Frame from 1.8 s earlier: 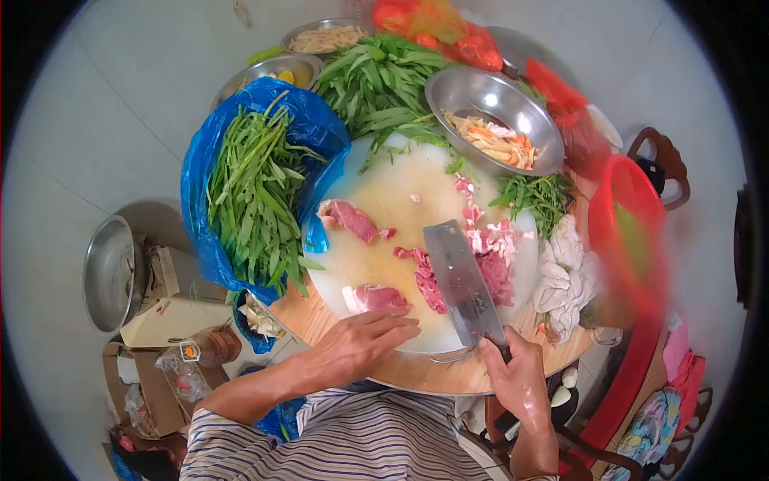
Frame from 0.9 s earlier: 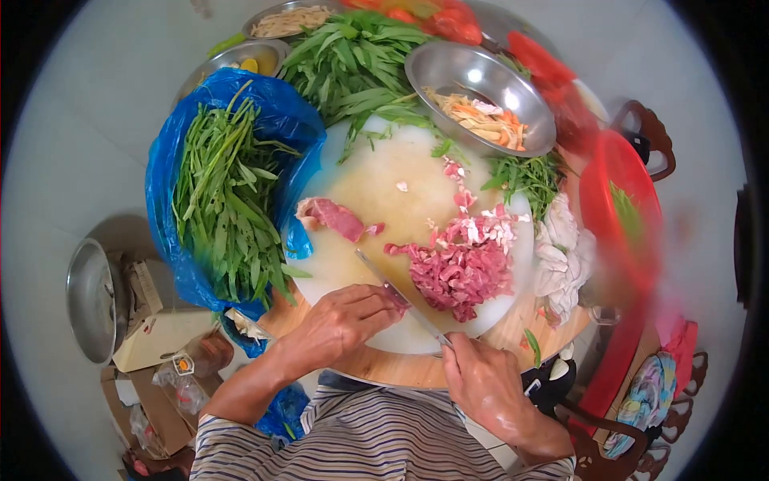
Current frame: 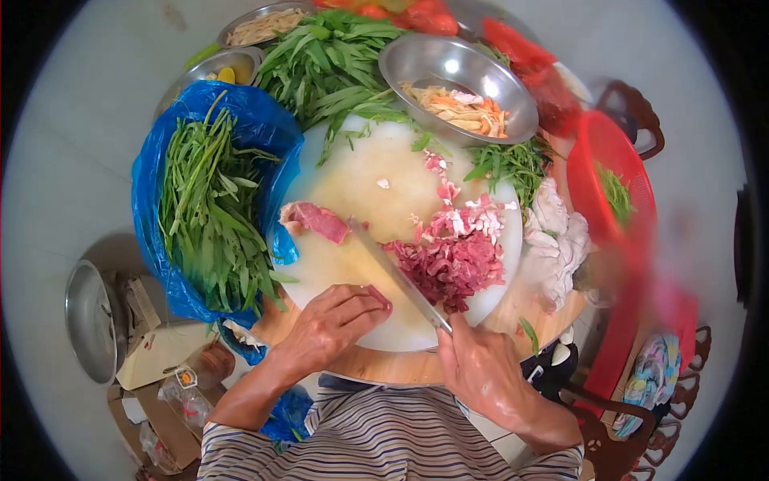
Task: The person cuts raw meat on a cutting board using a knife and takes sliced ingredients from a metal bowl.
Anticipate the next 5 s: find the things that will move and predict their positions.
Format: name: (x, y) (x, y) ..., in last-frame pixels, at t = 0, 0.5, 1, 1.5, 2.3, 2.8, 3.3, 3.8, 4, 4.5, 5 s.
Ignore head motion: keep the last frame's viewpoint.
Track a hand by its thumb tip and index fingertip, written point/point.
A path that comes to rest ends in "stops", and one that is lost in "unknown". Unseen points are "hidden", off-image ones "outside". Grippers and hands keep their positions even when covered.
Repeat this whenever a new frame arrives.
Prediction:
steel cleaver: (398, 275) (386, 309) (382, 306) (357, 281) (348, 282) (378, 314) (349, 290) (374, 300) (369, 307) (351, 288) (364, 307)
piece of raw meat with a white fatty edge: (371, 301) (367, 303) (365, 307) (365, 306) (360, 306) (359, 309) (359, 312) stops
left hand: (359, 331)/(388, 309) (359, 334)/(386, 310) (358, 335)/(380, 310) (360, 333)/(379, 316) (359, 328)/(374, 317) (346, 331)/(372, 317) (345, 333)/(373, 314) (351, 332)/(371, 313) (350, 335)/(370, 316) (345, 328)/(367, 317) (338, 325)/(358, 314)
right hand: (441, 338)/(453, 336) (446, 370)/(457, 362) (444, 363)/(450, 353) (421, 346)/(426, 334) (410, 339)/(421, 328) (444, 377)/(450, 365) (417, 354)/(418, 334) (431, 363)/(439, 355) (430, 370)/(435, 353) (413, 343)/(421, 331) (429, 370)/(433, 358)

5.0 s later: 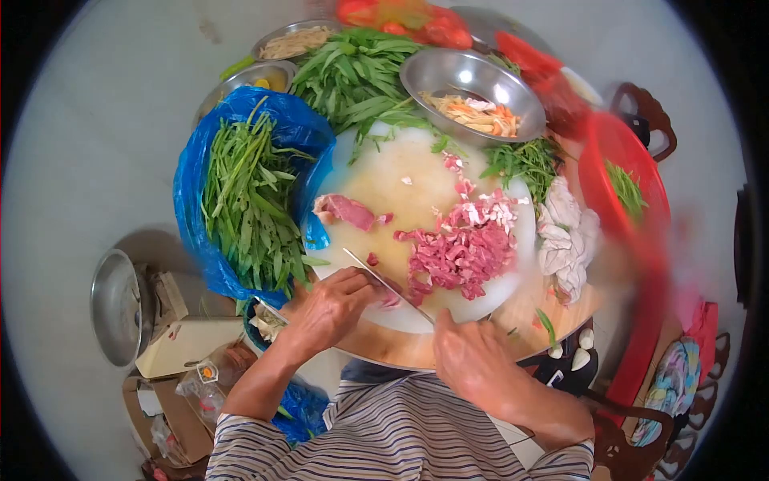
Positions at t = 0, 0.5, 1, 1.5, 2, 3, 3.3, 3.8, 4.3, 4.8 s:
steel cleaver: (387, 285) (440, 269) (446, 269) (507, 241) (431, 287) (413, 295) (379, 271) (395, 294) (367, 274) (405, 303)
piece of raw meat with a white fatty edge: (379, 295) (380, 296) (379, 297) (393, 288) (390, 298) (389, 300) (392, 302) (390, 307) stops
left hand: (362, 304)/(381, 292) (368, 295)/(380, 281) (377, 304)/(369, 284) (391, 295)/(382, 273) (369, 297)/(372, 274) (383, 324)/(395, 303) (383, 328)/(396, 303) (379, 322)/(392, 296) (382, 323)/(393, 298) (380, 324)/(392, 302)
right hand: (446, 347)/(450, 335) (482, 320)/(493, 317) (482, 319)/(494, 319) (534, 289)/(536, 291) (477, 332)/(483, 328) (459, 349)/(464, 338) (442, 323)/(444, 313) (459, 339)/(460, 327) (433, 320)/(432, 299) (471, 353)/(467, 335)

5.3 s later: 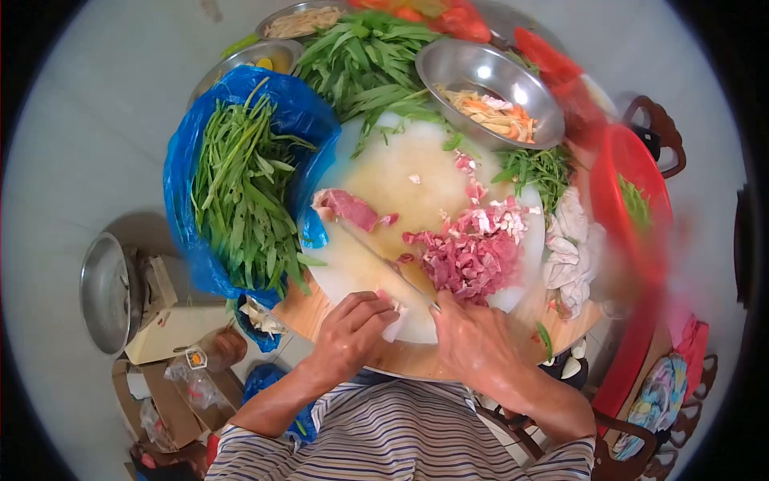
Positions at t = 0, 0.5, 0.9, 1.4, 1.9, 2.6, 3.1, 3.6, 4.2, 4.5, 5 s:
steel cleaver: (384, 263) (375, 291) (384, 287) (361, 287) (390, 312) (377, 277) (397, 292) (359, 276) (470, 244) (475, 247) (447, 268)
piece of raw meat with a white fatty edge: (392, 311) (390, 318) (392, 310) (390, 320) (388, 323) (395, 310) (398, 312) (392, 312) (390, 319) (389, 323) (384, 281)
left hand: (379, 333)/(393, 313) (380, 333)/(396, 312) (379, 338)/(394, 320) (377, 336)/(400, 310) (375, 345)/(395, 320) (379, 345)/(396, 322) (398, 335)/(406, 320) (388, 347)/(402, 328) (385, 333)/(411, 317) (390, 330)/(400, 307) (379, 287)/(391, 270)
right hand: (437, 316)/(447, 313) (447, 349)/(448, 332) (449, 337)/(453, 324) (435, 338)/(433, 325) (459, 364)/(458, 347) (447, 325)/(446, 310) (452, 342)/(458, 326) (426, 322)/(427, 305) (491, 312)/(494, 309) (492, 312)/(495, 309) (477, 327)/(484, 326)

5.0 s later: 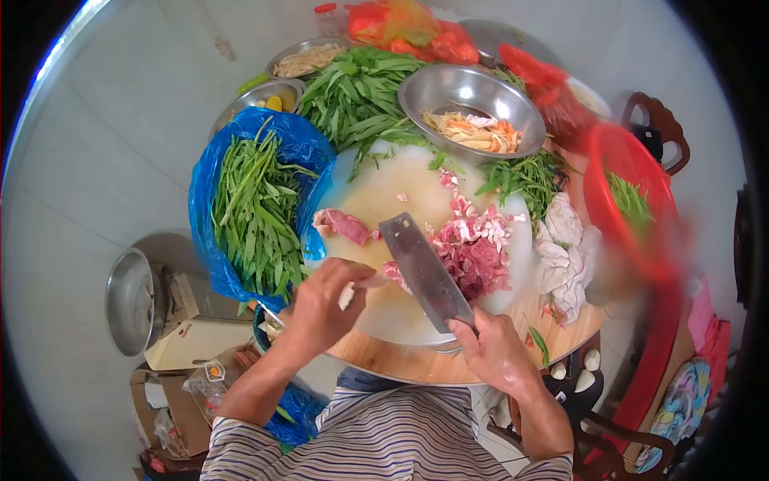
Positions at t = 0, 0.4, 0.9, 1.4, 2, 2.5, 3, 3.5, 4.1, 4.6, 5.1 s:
steel cleaver: (424, 272) (414, 276) (397, 282) (402, 303) (400, 300) (397, 274) (391, 295) (362, 273) (389, 298) (385, 296) (392, 302)
piece of raw meat with a white fatty edge: (367, 283) (390, 306) (394, 300) (398, 305) (397, 307) (394, 304) stops
left hand: (363, 289)/(371, 272) (374, 331)/(382, 318) (374, 326)/(387, 308) (381, 330)/(396, 310) (380, 329)/(395, 311) (381, 331)/(398, 315) (380, 326)/(393, 314) stops
right hand: (454, 325)/(464, 326) (448, 326)/(460, 328) (434, 331)/(448, 329) (446, 351)/(455, 345) (450, 363)/(451, 335) (429, 315)/(441, 310) (438, 353)/(445, 337) (406, 320)/(417, 315) (434, 351)/(445, 346) (437, 352)/(439, 338) (449, 362)/(450, 347)

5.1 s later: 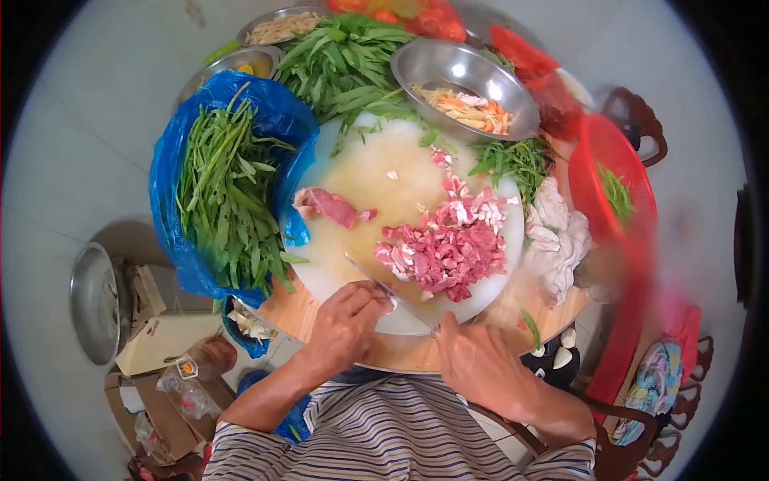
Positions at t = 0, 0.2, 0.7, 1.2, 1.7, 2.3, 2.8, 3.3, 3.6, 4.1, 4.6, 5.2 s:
steel cleaver: (389, 291) (392, 268) (383, 292) (352, 268) (402, 278) (395, 307) (356, 273) (381, 268) (385, 280) (381, 295) (379, 297) (348, 268)
piece of raw meat with a white fatty edge: (387, 297) (383, 296) (384, 298) (379, 301) (380, 297) (381, 304) (379, 300) (377, 299) (370, 297) (377, 302) stops
left hand: (373, 320)/(388, 304) (372, 318)/(385, 304) (373, 321)/(384, 303) (371, 323)/(383, 310) (371, 319)/(383, 309) (367, 320)/(379, 308) (367, 323)/(379, 306) (367, 321)/(380, 310) (352, 313)/(357, 304) (358, 315)/(372, 303) (356, 313)/(367, 301) (373, 318)/(380, 312)
right hand: (454, 351)/(454, 336) (439, 333)/(446, 321) (441, 350)/(445, 333) (411, 325)/(412, 302) (446, 333)/(459, 333) (454, 362)/(457, 344) (411, 324)/(420, 317) (426, 319)/(436, 311) (431, 334)/(447, 335) (426, 342)/(441, 342) (438, 350)/(443, 341) (393, 310)/(407, 305)

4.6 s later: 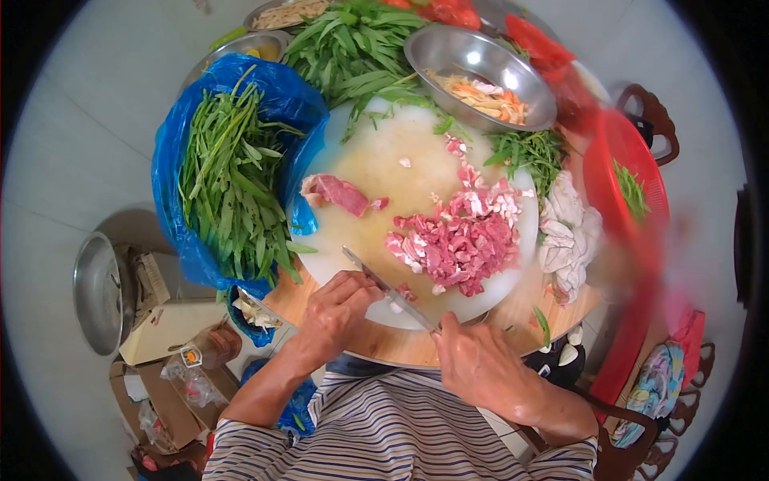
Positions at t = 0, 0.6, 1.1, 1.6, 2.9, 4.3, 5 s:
steel cleaver: (389, 290) (358, 259) (388, 257) (400, 248) (470, 321) (547, 281) (529, 271)
piece of raw meat with a white fatty edge: (387, 297) (390, 300) (380, 294) (400, 273) hidden hidden hidden
left hand: (365, 306)/(377, 295) (382, 312)/(390, 306) (347, 299)/(350, 289) (383, 303)/(394, 296) (414, 269)/(423, 249) (482, 247)/(489, 215) (488, 205)/(493, 192)
right hand: (449, 347)/(454, 338) (404, 305)/(418, 300) (435, 314)/(447, 307) (448, 305)/(462, 301) (530, 353)/(531, 337) (561, 328)/(567, 327) (543, 325)/(550, 325)

